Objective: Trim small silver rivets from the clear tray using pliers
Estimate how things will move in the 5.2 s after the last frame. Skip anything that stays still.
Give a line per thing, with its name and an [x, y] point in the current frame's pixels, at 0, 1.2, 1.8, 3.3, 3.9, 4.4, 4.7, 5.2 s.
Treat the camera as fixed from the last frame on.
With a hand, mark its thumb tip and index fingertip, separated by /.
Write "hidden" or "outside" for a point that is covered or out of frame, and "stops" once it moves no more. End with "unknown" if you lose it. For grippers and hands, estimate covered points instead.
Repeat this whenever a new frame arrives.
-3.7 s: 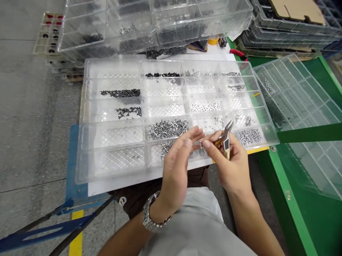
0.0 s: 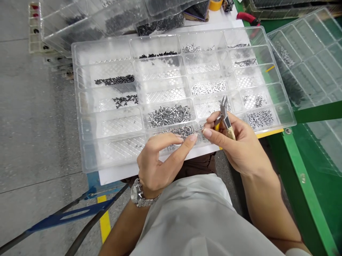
yellow-handled cutting pliers: [224, 119] [225, 122] [218, 119] [216, 118] [218, 115] stops
small bunch of silver rivets: [202, 130] [196, 133] [194, 138] [195, 137] [193, 139] [191, 139] [193, 140] [184, 143]
left hand: [188, 142]/[198, 141] [196, 138]/[197, 139] [193, 142]/[194, 143] [194, 140]/[195, 142] [192, 141]/[193, 141] [191, 141]/[192, 140] [190, 143]/[193, 140] [183, 139]/[182, 144]
right hand: [203, 133]/[208, 123] [197, 137]/[207, 127] [197, 137]/[202, 126] [197, 131]/[200, 123] [198, 129]/[202, 122] [200, 129]/[204, 122] [202, 126]/[206, 120] [201, 127]/[206, 121]

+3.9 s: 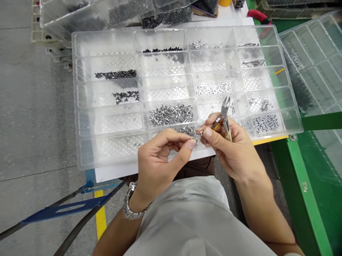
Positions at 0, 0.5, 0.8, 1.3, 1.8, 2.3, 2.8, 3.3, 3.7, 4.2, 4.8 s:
small bunch of silver rivets: [195, 142] [194, 142] [195, 143] [185, 145] [175, 137] [176, 137] [193, 133] [197, 135] [197, 136] [191, 138] [192, 134]
left hand: [195, 144]/[195, 144] [193, 144]/[194, 143] [192, 145]/[195, 143] [185, 141]/[184, 147] [172, 136]/[167, 158] [171, 132]/[173, 154] [190, 141]/[196, 139] [194, 142]/[200, 136] [196, 144]/[197, 139] [190, 142]/[193, 136] [187, 140]/[193, 133]
right hand: [202, 132]/[206, 125] [203, 132]/[208, 124] [206, 129]/[210, 122] [205, 129]/[210, 123] [201, 134]/[207, 124] [202, 133]/[207, 125] [204, 131]/[208, 125] [205, 130]/[209, 125] [204, 131]/[209, 125] [209, 128]/[212, 122] [208, 128]/[212, 122]

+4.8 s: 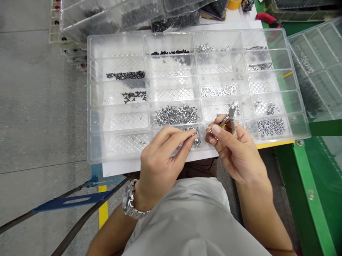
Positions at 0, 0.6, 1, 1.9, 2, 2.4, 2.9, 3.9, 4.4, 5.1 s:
yellow-handled cutting pliers: [230, 119] [227, 119] [226, 119] [242, 105] [243, 115] [227, 124] [220, 126] [223, 127] [223, 129] [220, 123]
small bunch of silver rivets: [196, 134] [205, 133] [203, 132] [213, 114] [214, 112] [215, 115] [211, 116] stops
left hand: [191, 140]/[197, 133] [198, 145]/[208, 139] [195, 143]/[204, 140] [208, 120]/[221, 112] [210, 117]/[223, 108] [211, 119]/[218, 113] [210, 118]/[214, 115] [211, 122]/[218, 117] [212, 120]/[217, 117] [211, 119]/[215, 117]
right hand: [212, 129]/[216, 123] [208, 128]/[212, 123] [207, 129]/[211, 124] [242, 104]/[226, 109] [247, 111]/[226, 116] [231, 128]/[218, 138] [220, 138]/[214, 137] [226, 126]/[221, 148] [227, 123]/[227, 151] [226, 120]/[219, 137]

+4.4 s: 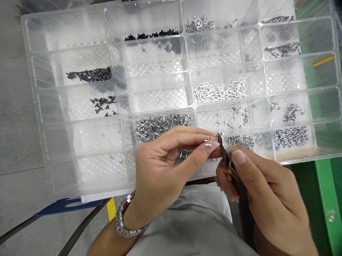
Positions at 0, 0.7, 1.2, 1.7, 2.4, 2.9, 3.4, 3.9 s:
yellow-handled cutting pliers: [227, 159] [224, 153] [224, 153] [237, 148] [233, 155] [233, 152] [237, 156] [259, 169]
small bunch of silver rivets: [212, 142] [210, 140] [208, 138] [196, 144] [131, 54] [133, 57] [130, 52] [193, 160]
left hand: [212, 147]/[220, 147] [211, 145]/[216, 146] [210, 144]/[215, 141] [197, 146]/[203, 141] [139, 51]/[137, 61] [141, 60]/[136, 68] [134, 52]/[134, 61] [186, 162]/[200, 165]
right hand: [235, 154]/[233, 194] [234, 152]/[221, 175] [229, 160]/[216, 170] [246, 134]/[217, 153] [242, 142]/[216, 160] [245, 143]/[216, 159] [246, 145]/[216, 160] [199, 179]/[220, 164]

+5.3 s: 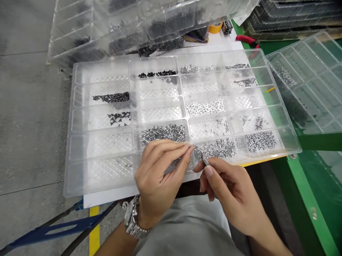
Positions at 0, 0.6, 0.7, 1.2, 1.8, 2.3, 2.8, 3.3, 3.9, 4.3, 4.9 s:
yellow-handled cutting pliers: [206, 163] [217, 169] [219, 166] [229, 147] [231, 145] [230, 146] [231, 151] [221, 145] [233, 155] [233, 151] [226, 153]
small bunch of silver rivets: [192, 147] [192, 147] [192, 147] [196, 149] [199, 150] [197, 152] [196, 153] [196, 155] [202, 161] [203, 156] [200, 160]
left hand: [189, 151]/[194, 151] [189, 153]/[194, 150] [189, 153]/[193, 150] [192, 156]/[196, 153] [193, 155]/[193, 148] [193, 157]/[196, 155] [192, 158]/[196, 154] [190, 161]/[195, 159] [202, 174]/[198, 163] [190, 169]/[190, 157] [194, 169]/[199, 159]
right hand: [205, 172]/[195, 176] [200, 175]/[204, 182] [201, 173]/[206, 178] [202, 153]/[211, 150] [204, 152]/[212, 150] [204, 154]/[211, 148] [200, 158]/[209, 152] [198, 156]/[203, 148] [204, 160]/[212, 153] [205, 159]/[214, 152] [203, 165]/[208, 157]

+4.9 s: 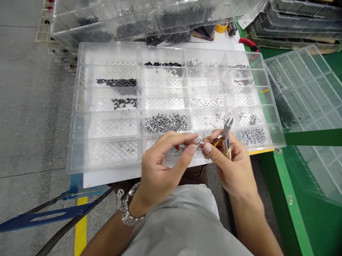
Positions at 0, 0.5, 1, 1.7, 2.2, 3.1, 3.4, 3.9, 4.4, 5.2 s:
yellow-handled cutting pliers: [225, 137] [217, 135] [222, 131] [205, 112] [170, 102] [162, 108] [161, 108] [161, 109] [160, 98] [163, 109]
small bunch of silver rivets: [201, 143] [199, 149] [199, 145] [183, 126] [152, 94] [154, 97] [154, 97] [153, 97] [155, 91] [161, 99]
left hand: [195, 150]/[202, 139] [195, 155]/[200, 149] [194, 150]/[198, 147] [177, 136]/[183, 130] [150, 97]/[151, 95] [151, 101]/[153, 97] [151, 102]/[154, 97] [151, 101]/[154, 98] [152, 96]/[156, 90] [159, 101]/[161, 102]
right hand: [204, 147]/[209, 141] [199, 151]/[203, 142] [204, 142]/[208, 133] [184, 123]/[189, 117] [170, 99]/[164, 118] [158, 109]/[157, 120] [157, 109]/[160, 121] [157, 110]/[158, 120] [162, 92]/[154, 110] [162, 104]/[159, 108]

